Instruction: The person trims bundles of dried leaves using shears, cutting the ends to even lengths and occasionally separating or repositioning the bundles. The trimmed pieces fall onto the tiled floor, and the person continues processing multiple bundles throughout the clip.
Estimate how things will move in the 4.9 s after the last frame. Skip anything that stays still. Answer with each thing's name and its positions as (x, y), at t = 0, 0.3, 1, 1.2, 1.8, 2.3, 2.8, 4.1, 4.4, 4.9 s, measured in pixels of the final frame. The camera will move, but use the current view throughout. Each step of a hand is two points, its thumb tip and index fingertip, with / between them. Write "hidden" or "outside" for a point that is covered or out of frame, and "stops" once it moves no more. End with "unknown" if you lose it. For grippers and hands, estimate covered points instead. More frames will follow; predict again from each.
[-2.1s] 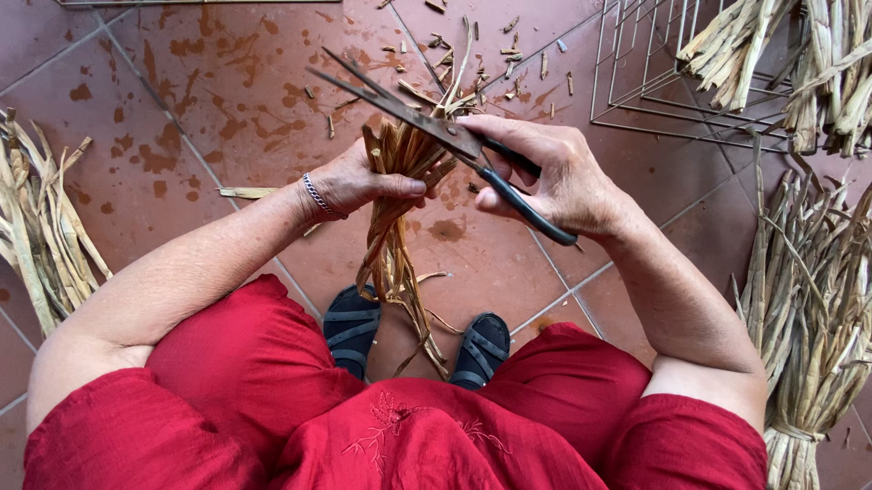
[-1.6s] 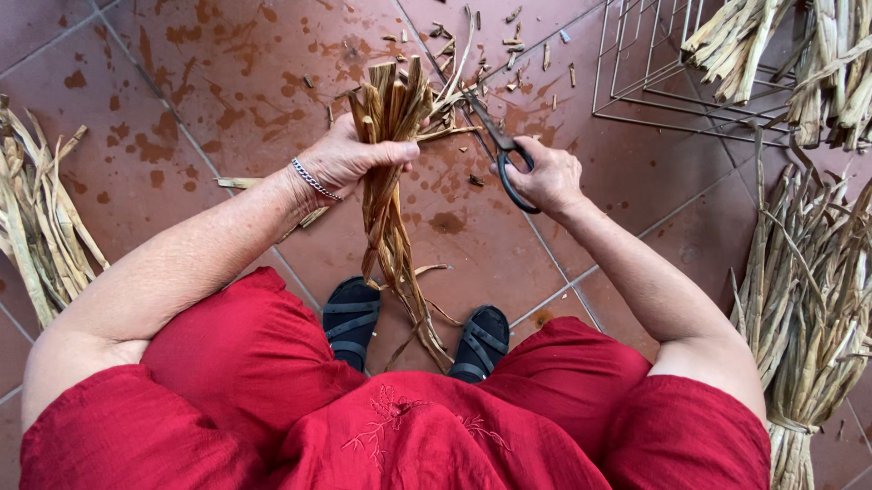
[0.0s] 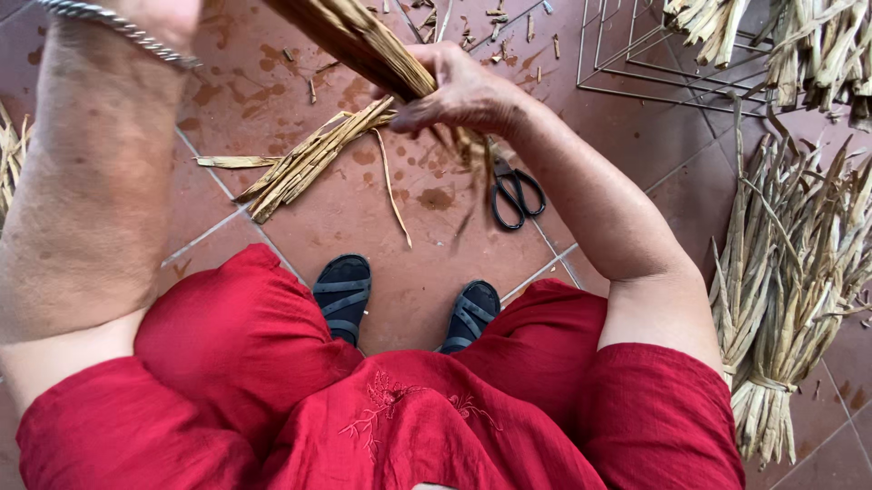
black-handled shears: (504, 173) (504, 173) (504, 173) (504, 173) (496, 166) (503, 167) (511, 161) (443, 87) (441, 107) (484, 41)
bunch of long dried leaves: (365, 48) (276, 42) (409, 96) (407, 91) (350, 74) (320, 80) (317, 81) (332, 82) (329, 87) (348, 96)
right hand: (389, 127)/(371, 81) (434, 79)/(437, 65) (375, 117)/(384, 113) (383, 106)/(380, 89) (497, 203)/(510, 179) (508, 198)/(519, 182) (504, 164)/(509, 180) (446, 145)/(459, 83) (445, 155)/(455, 110) (470, 99)/(495, 48)

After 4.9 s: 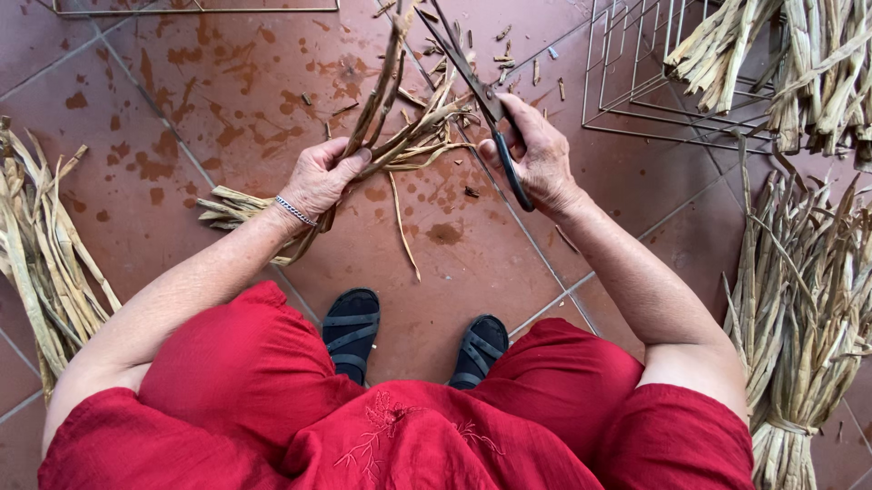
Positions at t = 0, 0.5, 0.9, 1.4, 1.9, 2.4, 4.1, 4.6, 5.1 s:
black-handled shears: (490, 109) (502, 122) (476, 156) (470, 158) (514, 140) (477, 155) (504, 165) (545, 184) (557, 219)
bunch of long dried leaves: (361, 136) (371, 144) (353, 142) (356, 147) (332, 132) (333, 134) hidden hidden hidden
left hand: (366, 156)/(371, 155) (370, 168)/(379, 164) (361, 156)/(367, 159) (361, 163)/(367, 161) (342, 144)/(345, 143) (343, 146)/(347, 147) unknown
right hand: (479, 143)/(502, 94) (481, 133)/(495, 106) (471, 178)/(481, 150) (461, 175)/(470, 166) (524, 145)/(505, 136) (481, 161)/(469, 174) (521, 159)/(515, 176) (560, 190)/(561, 201) (555, 228)/(567, 221)

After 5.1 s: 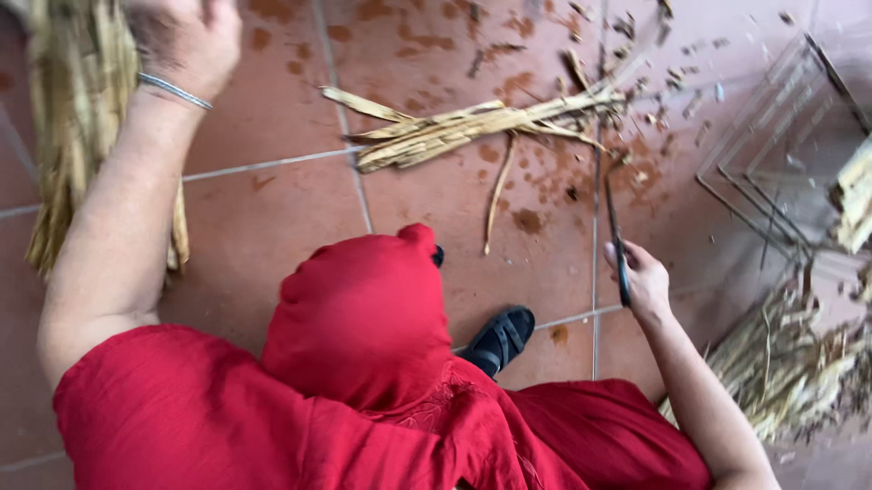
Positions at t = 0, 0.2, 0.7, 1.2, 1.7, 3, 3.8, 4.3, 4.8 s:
black-handled shears: (617, 245) (605, 240) (563, 231) (561, 233) hidden (543, 196) (605, 176) (585, 165) (564, 165)
small bunch of dried leaves: (463, 128) (463, 128) (465, 119) (489, 92) (548, 145) (519, 83) (526, 91) (527, 104) (529, 98)
left hand: (249, 21)/(255, 17) (410, 107)/(404, 90) (436, 135)/(436, 113) (491, 109)/(481, 107) (453, 175)/(455, 157) (566, 23)/(567, 25) (574, 43)/(569, 35) (582, 49)/(576, 39) (581, 46)/(574, 39)
right hand: (608, 250)/(616, 245) (592, 257)/(610, 248) (539, 252)/(562, 242) (516, 172)/(506, 177) (634, 105)/(632, 83) (510, 232)/(537, 218) (603, 190)/(590, 172) (543, 180)/(591, 150) (545, 176)/(554, 145)

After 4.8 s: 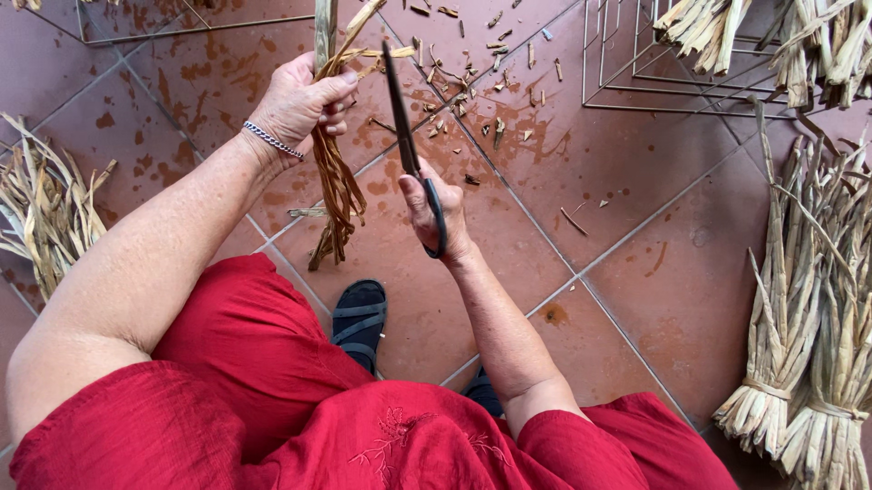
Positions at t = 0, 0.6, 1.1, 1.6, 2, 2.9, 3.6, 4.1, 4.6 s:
black-handled shears: (410, 161) (442, 129) (438, 139) (464, 118) (484, 166) (460, 209) stops
small bunch of dried leaves: (327, 129) (324, 137) (324, 132) (321, 134) (311, 46) (401, 125) (431, 120) (433, 120) (434, 112)
left hand: (353, 75)/(351, 74) (352, 106)/(348, 100) (351, 98)/(348, 97) (343, 94)/(350, 89) outside (374, 82)/(352, 44) (396, 148)/(403, 155) (384, 162)/(389, 165) (406, 159)/(399, 155)
right hand: (405, 178)/(410, 152) (477, 140)/(420, 128) (426, 161)/(450, 113) (445, 141)/(464, 118) (472, 191)/(494, 163) (399, 109)/(380, 109) (456, 87)/(435, 71) (470, 84)/(451, 63) (463, 87)/(435, 69)

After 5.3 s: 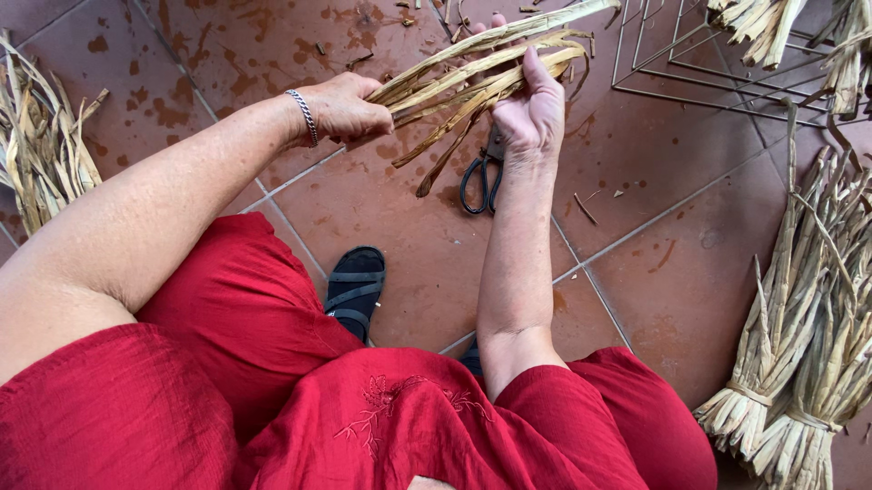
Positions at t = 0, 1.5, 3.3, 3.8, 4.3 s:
small bunch of dried leaves: (463, 82) (472, 86) (152, 308) hidden hidden
thick bundle of dried leaves: (41, 150) (41, 150) (41, 150) (66, 217) (86, 268)
single dried leaf strip: hidden hidden (471, 109) (475, 122) (477, 136)
left hand: (391, 127)/(385, 124) (405, 153)/(399, 154) (184, 326)/(141, 342) unknown
right hand: (534, 44)/(505, 20) (536, 54)/(509, 37) (485, 87)/(480, 92) (484, 101)/(474, 114) (483, 116)/(474, 127)

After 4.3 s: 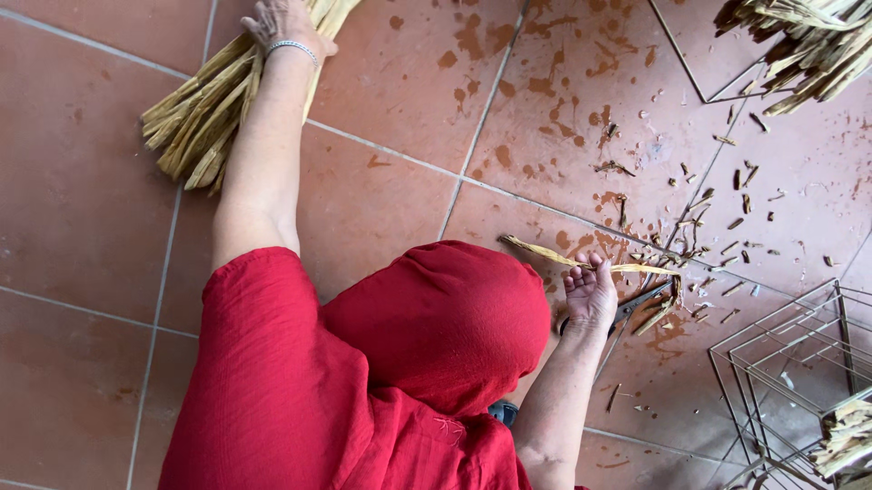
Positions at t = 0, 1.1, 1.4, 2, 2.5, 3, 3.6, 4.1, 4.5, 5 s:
thick bundle of dried leaves: (266, 61) (609, 139) (657, 189) (652, 174) (609, 128) (593, 38) (712, 172) (736, 214) (729, 192) (661, 268)
single dried leaf strip: (593, 265) (570, 263) (570, 263) (570, 263) (570, 263) (578, 250) (788, 295) (818, 336) (818, 348) (712, 314)
left hand: (328, 42)/outside (638, 153)/(653, 142) (704, 193)/(705, 185) (657, 186)/(679, 166) (642, 131)/(651, 115) (612, 25)/outside (754, 212)/(752, 194) (758, 260)/(793, 239) (710, 213)/(780, 178) (684, 274)/(669, 262)
right hand: (610, 257)/(595, 254) (667, 217)/(718, 137) (737, 217)/(740, 170) (637, 177)/(645, 156) (635, 201)/(663, 173) (573, 229)/(582, 230) (766, 233)/(763, 215) (757, 283)/(761, 266) (769, 317)/(774, 306) (725, 285)/(737, 298)

